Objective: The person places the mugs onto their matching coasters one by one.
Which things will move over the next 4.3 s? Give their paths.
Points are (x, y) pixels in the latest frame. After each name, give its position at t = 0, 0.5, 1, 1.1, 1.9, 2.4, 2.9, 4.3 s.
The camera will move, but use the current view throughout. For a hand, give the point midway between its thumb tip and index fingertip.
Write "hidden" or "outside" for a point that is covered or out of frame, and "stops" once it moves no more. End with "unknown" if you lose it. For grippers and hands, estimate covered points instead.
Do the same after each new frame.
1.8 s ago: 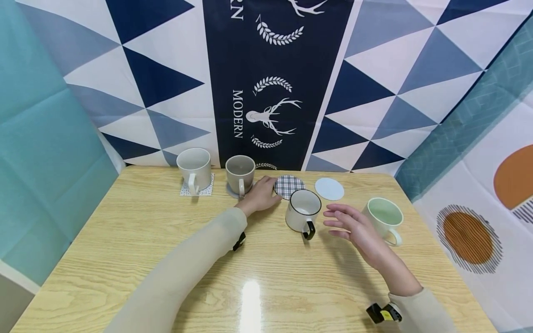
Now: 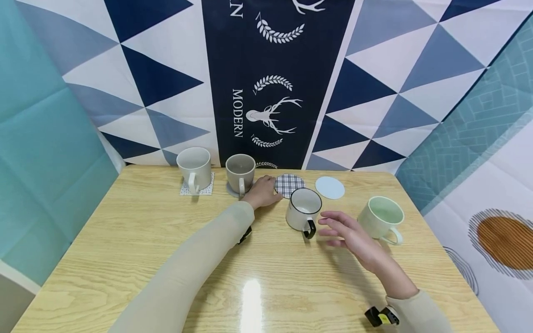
right hand: (332, 216) (326, 221) (318, 226) stops

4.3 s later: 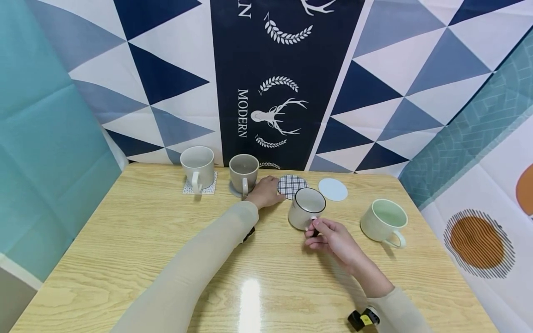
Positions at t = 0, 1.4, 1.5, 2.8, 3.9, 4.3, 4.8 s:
white mug with black rim and handle: (306, 209) (303, 178) (303, 177) (296, 174) stops
right hand: (320, 226) (315, 191) (314, 190) (308, 183) stops

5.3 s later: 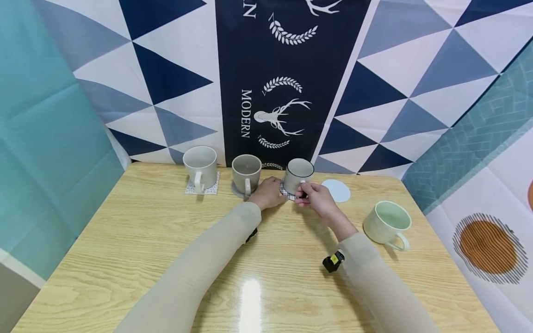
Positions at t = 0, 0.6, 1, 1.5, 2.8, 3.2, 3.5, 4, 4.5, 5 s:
left hand: (293, 189) (292, 189) (291, 192) (295, 198) (330, 214) (332, 211) (336, 209) (340, 204) (341, 201) (341, 196)
right hand: (308, 187) (322, 187) (344, 191) (369, 204) (395, 222) (401, 225) (404, 225) (421, 229) (431, 231) (429, 233)

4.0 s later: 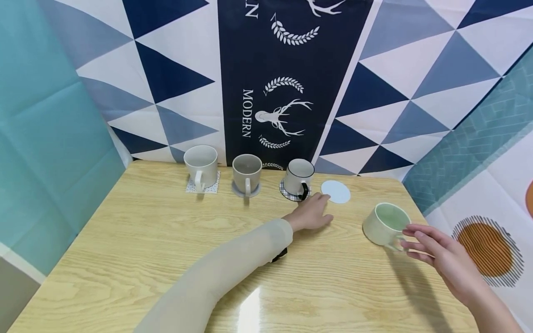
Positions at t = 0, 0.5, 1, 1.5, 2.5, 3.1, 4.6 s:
pale green mug: (386, 225) (386, 225) (386, 225) (386, 225) (386, 225) (386, 225) (377, 209)
right hand: (420, 231) (430, 232) (429, 235) (427, 236) (417, 239) (411, 242) (398, 227)

